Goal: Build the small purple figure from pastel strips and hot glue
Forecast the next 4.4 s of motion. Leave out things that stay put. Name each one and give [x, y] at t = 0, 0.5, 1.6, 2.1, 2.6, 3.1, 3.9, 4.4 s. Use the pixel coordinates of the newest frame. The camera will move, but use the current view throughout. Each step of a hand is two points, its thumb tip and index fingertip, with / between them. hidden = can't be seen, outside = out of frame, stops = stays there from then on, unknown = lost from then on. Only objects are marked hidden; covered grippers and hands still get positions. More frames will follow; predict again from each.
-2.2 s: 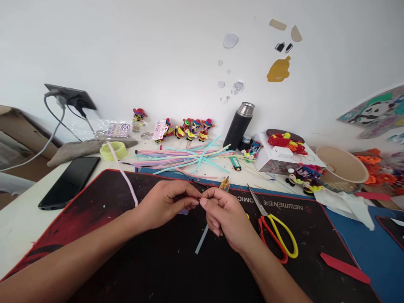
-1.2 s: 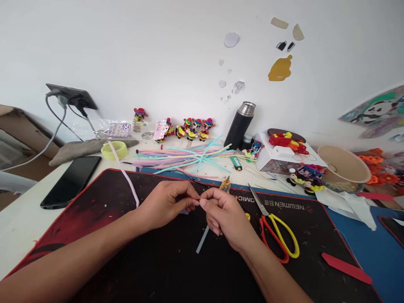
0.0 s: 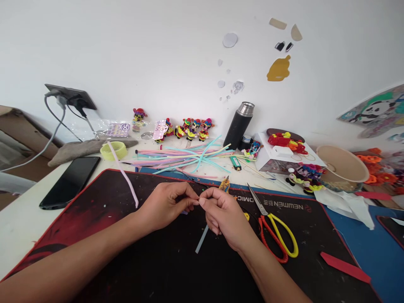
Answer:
left hand: [195, 199]/[196, 204] [196, 198]/[198, 201] [197, 197]/[199, 198] [196, 197]/[199, 199] [195, 198]/[198, 199] [194, 198]/[198, 199] [189, 204]/[194, 204] [188, 204]/[192, 197]
right hand: [198, 197]/[201, 203] [199, 195]/[202, 202] [200, 193]/[202, 200] [199, 194]/[201, 200] [199, 196]/[201, 202] [198, 197]/[201, 203] [191, 203]/[195, 208] [192, 202]/[197, 207]

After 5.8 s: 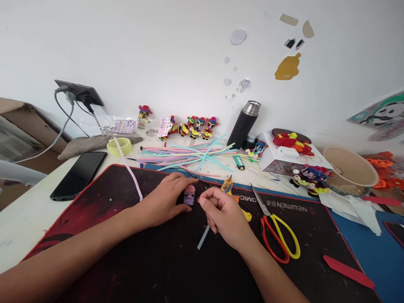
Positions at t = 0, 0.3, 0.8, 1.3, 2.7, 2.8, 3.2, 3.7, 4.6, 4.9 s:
left hand: [186, 205]/[198, 183] [188, 206]/[198, 183] [194, 206]/[199, 190] [194, 207]/[194, 205] [184, 203]/[183, 208] [180, 200]/[178, 207] [176, 194]/[182, 186] [189, 201]/[195, 188] [191, 198]/[197, 184] [190, 197]/[197, 183]

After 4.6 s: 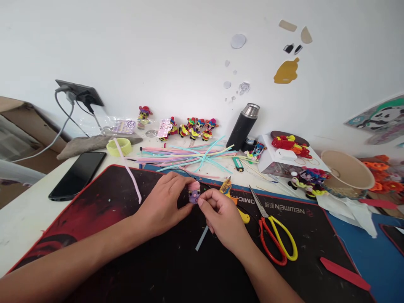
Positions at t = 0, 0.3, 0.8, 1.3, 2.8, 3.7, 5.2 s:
left hand: [190, 199]/[196, 185] [189, 198]/[196, 184] [188, 199]/[195, 185] [188, 200]/[195, 187] [188, 201]/[194, 187] [196, 205]/[197, 191] [195, 204]/[195, 190]
right hand: [198, 200]/[199, 205] [198, 201]/[199, 206] [199, 202]/[200, 207] [198, 203]/[199, 207] [196, 202]/[195, 204] [192, 204]/[191, 208] [190, 204]/[188, 207]

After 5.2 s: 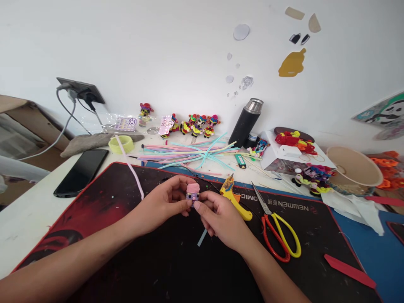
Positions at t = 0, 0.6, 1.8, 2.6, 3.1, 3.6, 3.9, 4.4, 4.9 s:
small purple and pink figure: [193, 194] [192, 194] [193, 195] [199, 190] [199, 189] [199, 186] [202, 186] [195, 187] [194, 189]
yellow hot glue gun: [230, 194] [230, 194] [230, 194] [230, 194] [230, 194] [228, 196] [228, 196] [228, 196] [253, 192]
left hand: [198, 201]/[197, 187] [198, 201]/[196, 187] [197, 201]/[196, 189] [196, 204]/[196, 205] [192, 199]/[191, 205] [198, 192]/[200, 196] [197, 196]/[199, 204] [188, 194]/[191, 199] [187, 195]/[189, 200]
right hand: [192, 201]/[191, 203] [195, 201]/[193, 203] [200, 205]/[200, 206] [201, 202]/[200, 205] [209, 191]/[208, 196] [236, 213]/[237, 201] [232, 215]/[233, 197] [235, 206]/[232, 195] [254, 194]/[251, 199]

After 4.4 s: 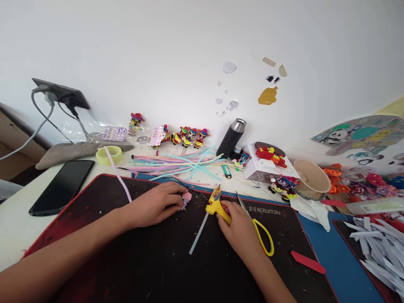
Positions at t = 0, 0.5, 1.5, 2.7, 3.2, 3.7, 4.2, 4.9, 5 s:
yellow hot glue gun: [216, 205] [237, 203] [216, 221] [206, 216] stops
right hand: [221, 214]/[219, 204] [237, 205]/[235, 208] [209, 223]/[210, 244] [198, 218]/[204, 247] [197, 217]/[205, 247] [196, 216]/[203, 245] stops

